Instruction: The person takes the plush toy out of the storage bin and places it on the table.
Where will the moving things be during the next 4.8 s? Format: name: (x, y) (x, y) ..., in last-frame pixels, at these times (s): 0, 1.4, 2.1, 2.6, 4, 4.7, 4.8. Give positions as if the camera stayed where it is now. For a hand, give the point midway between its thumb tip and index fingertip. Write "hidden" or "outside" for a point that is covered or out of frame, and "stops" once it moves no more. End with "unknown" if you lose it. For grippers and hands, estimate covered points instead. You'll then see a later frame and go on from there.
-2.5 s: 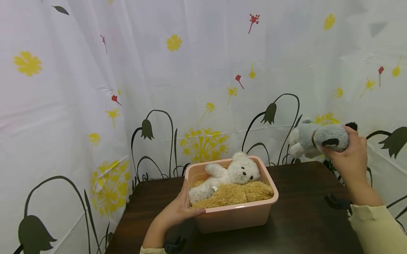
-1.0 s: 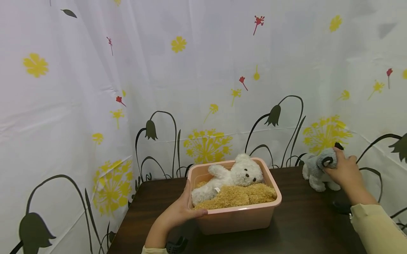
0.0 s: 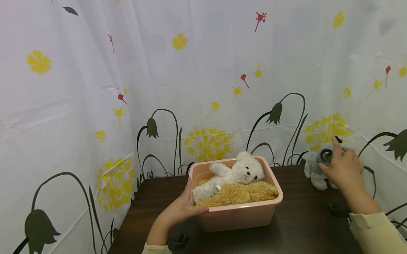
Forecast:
white teddy bear: (231, 176) (231, 176) (226, 175) (226, 175) (222, 167) (224, 142) (226, 140)
right hand: (317, 150) (248, 142) (236, 164) (235, 169) (227, 156) (238, 135) (240, 133)

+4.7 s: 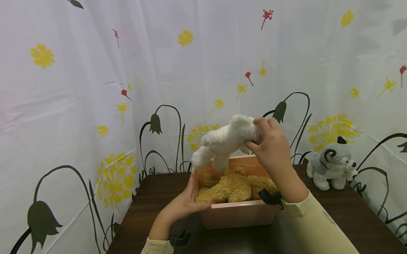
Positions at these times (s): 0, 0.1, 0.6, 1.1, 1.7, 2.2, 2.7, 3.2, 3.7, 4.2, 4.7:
white teddy bear: (227, 140) (230, 138) (253, 130) (301, 115) (297, 137) (287, 152) (284, 155) (282, 152) (282, 153) (282, 149) (282, 149)
right hand: (241, 133) (243, 131) (267, 122) (318, 107) (299, 120) (282, 134) (278, 142) (276, 149) (267, 140) (241, 171) (251, 186)

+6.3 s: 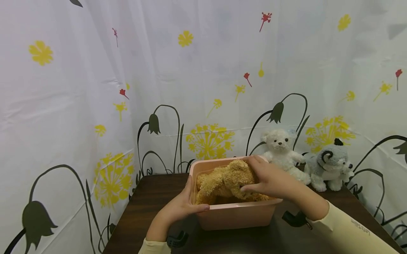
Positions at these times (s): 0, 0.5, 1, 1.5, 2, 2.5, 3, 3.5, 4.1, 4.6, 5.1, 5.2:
golden brown teddy bear: (229, 181) (228, 182) (231, 185) (268, 170) (327, 165) (305, 179) (299, 182) (295, 185) stops
right hand: (231, 173) (231, 179) (239, 182) (286, 164) (351, 155) (302, 154) (293, 157) (283, 161) (283, 166) (281, 168) (287, 165) (289, 164)

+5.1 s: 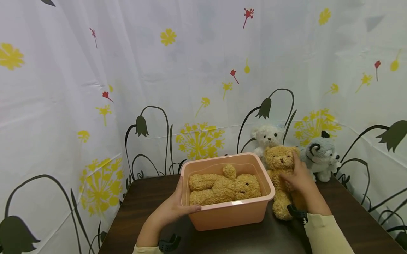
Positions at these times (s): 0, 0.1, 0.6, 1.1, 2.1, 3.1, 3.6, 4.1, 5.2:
golden brown teddy bear: (224, 188) (224, 188) (224, 188) (224, 188) (222, 187) (219, 183) (218, 177) (239, 150) (349, 176)
right hand: (278, 161) (279, 159) (277, 155) (234, 154) (231, 187) (222, 174) (224, 165) (249, 142) (337, 143)

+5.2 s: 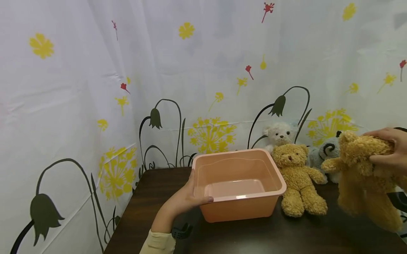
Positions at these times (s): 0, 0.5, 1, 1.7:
golden brown teddy bear: (364, 178) (362, 194) (355, 195) hidden
right hand: (353, 144) (341, 164) (329, 164) unknown

